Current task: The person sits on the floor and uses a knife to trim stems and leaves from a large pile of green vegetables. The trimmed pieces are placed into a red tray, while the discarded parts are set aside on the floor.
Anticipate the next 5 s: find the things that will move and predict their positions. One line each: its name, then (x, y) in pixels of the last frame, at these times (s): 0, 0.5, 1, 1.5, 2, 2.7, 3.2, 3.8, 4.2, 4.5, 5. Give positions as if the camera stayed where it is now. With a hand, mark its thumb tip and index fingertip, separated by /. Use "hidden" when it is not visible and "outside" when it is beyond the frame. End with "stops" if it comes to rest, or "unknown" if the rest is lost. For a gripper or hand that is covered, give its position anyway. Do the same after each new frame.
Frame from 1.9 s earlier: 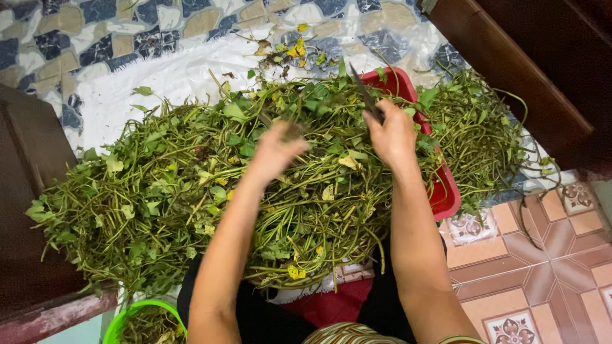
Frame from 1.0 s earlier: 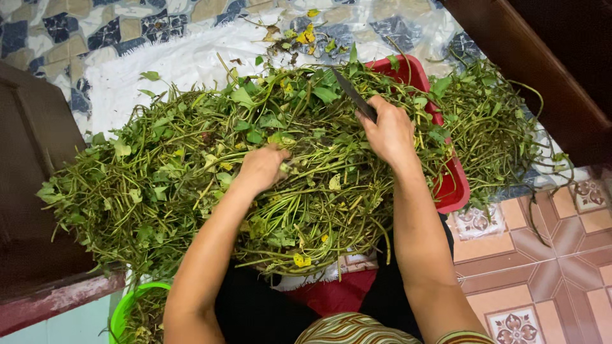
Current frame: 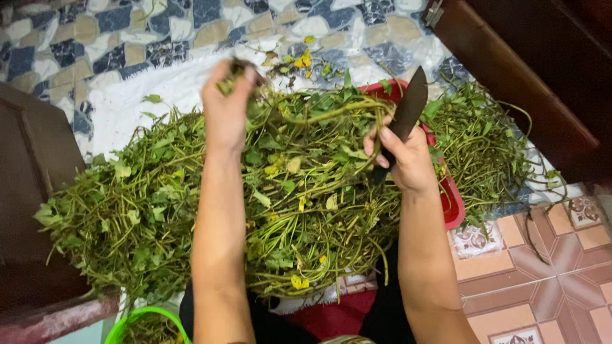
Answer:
black-handled knife: (400, 122) (387, 127) (345, 160) (297, 198) (307, 158) (294, 185) (294, 159) (314, 139) (321, 161) (357, 122) (323, 147)
long green vine stem: (311, 117) (341, 126) (289, 137) (300, 148) (290, 159) (295, 149) (296, 139) (288, 173) (291, 176) (289, 156) (293, 163)
left hand: (253, 75)/(249, 66) (306, 108)/(311, 126) (287, 153)/(300, 152) (276, 173)/(293, 170) (278, 180)/(291, 179) (284, 186)/(282, 172) (284, 182)/(287, 173) (279, 189)/(278, 184) (281, 193)/(280, 185) (275, 182)/(275, 178) (276, 181)/(279, 176)
right hand: (383, 131)/(379, 131) (365, 142)/(363, 137) (334, 165)/(326, 133) (299, 210)/(287, 158) (313, 161)/(306, 135) (300, 194)/(287, 163) (312, 173)/(302, 149) (330, 155)/(323, 128) (336, 171)/(329, 131) (357, 140)/(354, 111) (335, 164)/(326, 134)

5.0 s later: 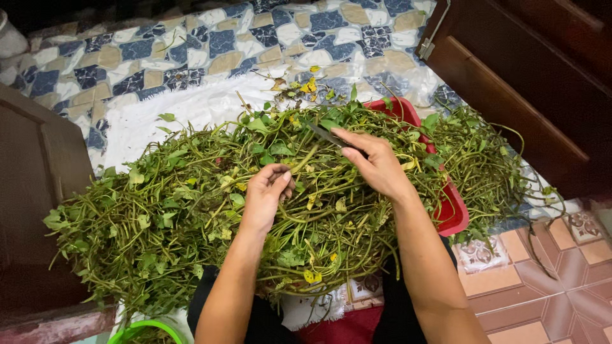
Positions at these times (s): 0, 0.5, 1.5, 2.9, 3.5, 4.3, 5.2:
black-handled knife: (333, 139) (375, 124) (458, 94) hidden (340, 124) hidden hidden
long green vine stem: (304, 160) (308, 160) (306, 169) (302, 166) (301, 166) (305, 150) (260, 126)
left hand: (289, 175)/(291, 172) (293, 171)/(299, 167) (302, 184)/(303, 177) (292, 174)/(300, 175) (292, 173)/(301, 179) (289, 171)/(298, 171) (274, 157)/(275, 150)
right hand: (343, 153)/(335, 127) (329, 174)/(327, 133) (444, 105)/(496, 89) (333, 163)/(326, 131) (346, 142)/(340, 124) (370, 130)/(372, 119) (375, 132)/(376, 106)

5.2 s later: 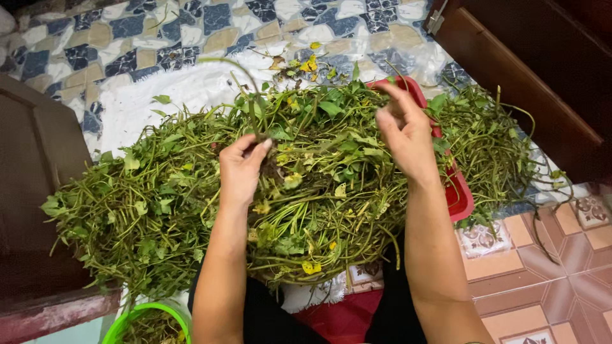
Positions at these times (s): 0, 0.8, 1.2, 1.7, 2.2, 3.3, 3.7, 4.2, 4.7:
black-handled knife: hidden (342, 116) (361, 122) (316, 136) (361, 130) (342, 111) (357, 113) (372, 92) (343, 112)
long green vine stem: (252, 110) (292, 138) (300, 126) (299, 130) (299, 129) (304, 129) (304, 129) hidden hidden
left hand: (268, 144)/(269, 135) (299, 161)/(301, 160) (287, 150)/(283, 132) (290, 153)/(294, 147) (283, 154)/(285, 145) (297, 171)/(295, 161) (285, 162)/(286, 157) (302, 167)/(280, 127) (308, 168)/(317, 168)
right hand: (376, 116)/(378, 87) (352, 125)/(341, 103) (379, 118)/(343, 111) (329, 147)/(342, 93) (367, 123)/(353, 102) (349, 125)/(354, 107) (356, 120)/(362, 108) (377, 109)/(375, 103) (360, 117)/(373, 108)

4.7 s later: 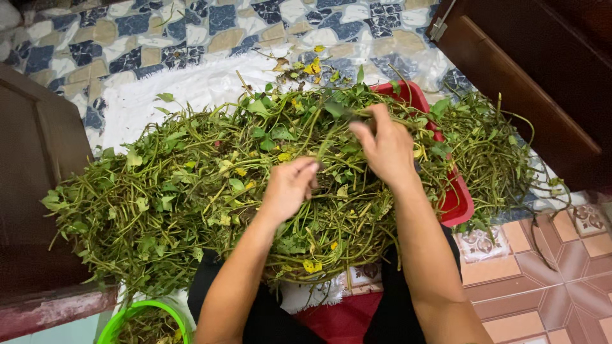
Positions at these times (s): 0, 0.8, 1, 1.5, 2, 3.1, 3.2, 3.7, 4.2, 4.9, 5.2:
black-handled knife: (348, 114) (335, 137) (331, 143) (321, 161) (382, 100) (339, 129) (338, 128) (322, 136) (349, 110) (347, 120) (363, 106)
leafy green vine shoot: (330, 141) (461, 96) (552, 68) hidden hidden hidden hidden hidden hidden hidden hidden
thick green stem piece: hidden hidden (282, 153) (358, 116) (431, 119) hidden hidden hidden hidden hidden hidden
left hand: (312, 168)/(321, 168) (282, 165)/(272, 161) (285, 163)/(280, 159) (306, 164)/(313, 156) (318, 169)/(321, 176) (313, 160)/(293, 133) (317, 160)/(300, 136) (306, 161)/(300, 153) (312, 165)/(312, 153) (296, 158)/(299, 160) (274, 143)/(268, 133)
right hand: (365, 119)/(378, 110) (453, 90)/(472, 76) (444, 103)/(483, 75) (325, 172)/(326, 121) (381, 105)/(394, 100) (351, 133)/(349, 127) (344, 139)/(340, 135) (335, 148)/(328, 146) (356, 127)/(348, 123) (357, 132)/(349, 131) (371, 117)/(362, 123)

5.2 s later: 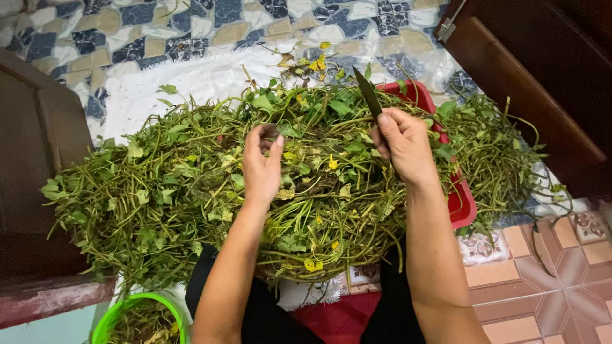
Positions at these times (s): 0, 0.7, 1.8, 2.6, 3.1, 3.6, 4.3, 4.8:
black-handled knife: (372, 103) (515, 104) (390, 89) hidden hidden (375, 105) (344, 123) (356, 120)
withered vine with yellow leaf: hidden hidden hidden hidden (297, 104) (309, 133) (314, 121) (292, 119)
left hand: (280, 138)/(274, 128) (317, 201)/(306, 169) (280, 142)/(283, 137) (291, 157)/(282, 141) (302, 122)/(302, 117) (307, 133)/(302, 129) (305, 97)/(312, 94) (267, 92)/(273, 90)
right hand: (380, 115)/(370, 121) (521, 94)/(560, 91) (382, 107)/(392, 83) (372, 111)/(375, 97) (372, 112)/(376, 96) (366, 112)/(370, 98) (342, 140)/(333, 130) (338, 143)/(341, 144)

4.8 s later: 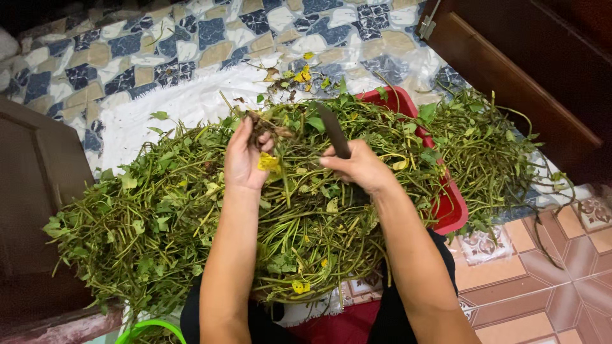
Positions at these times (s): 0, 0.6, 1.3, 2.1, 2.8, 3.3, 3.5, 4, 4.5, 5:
black-handled knife: (338, 139) (344, 143) (323, 152) (462, 131) (412, 134) (397, 138) (395, 139) (391, 138) (381, 134) (369, 142)
withered vine with yellow leaf: (273, 143) (308, 149) (286, 150) (274, 141) (287, 99) hidden hidden hidden hidden hidden
bent leafy vine stem: hidden hidden hidden hidden hidden hidden (289, 113) (311, 121) (305, 82) (321, 174)
left hand: (245, 119)/(252, 117) (312, 158)/(312, 143) (275, 131)/(282, 127) (273, 120)/(273, 119) (284, 106)/(285, 92) (290, 122)/(286, 101) (286, 107)/(290, 103) (302, 118)/(297, 114) (272, 80)/(279, 74) (323, 224)/(323, 217)
right hand: (321, 163)/(325, 163) (334, 165)/(336, 170) (311, 173)/(309, 166) (480, 103)/(461, 101) (419, 120)/(410, 109) (412, 119)/(400, 118) (410, 118)/(399, 117) (403, 114)/(386, 110) (403, 121)/(362, 145) (365, 127)/(361, 122)

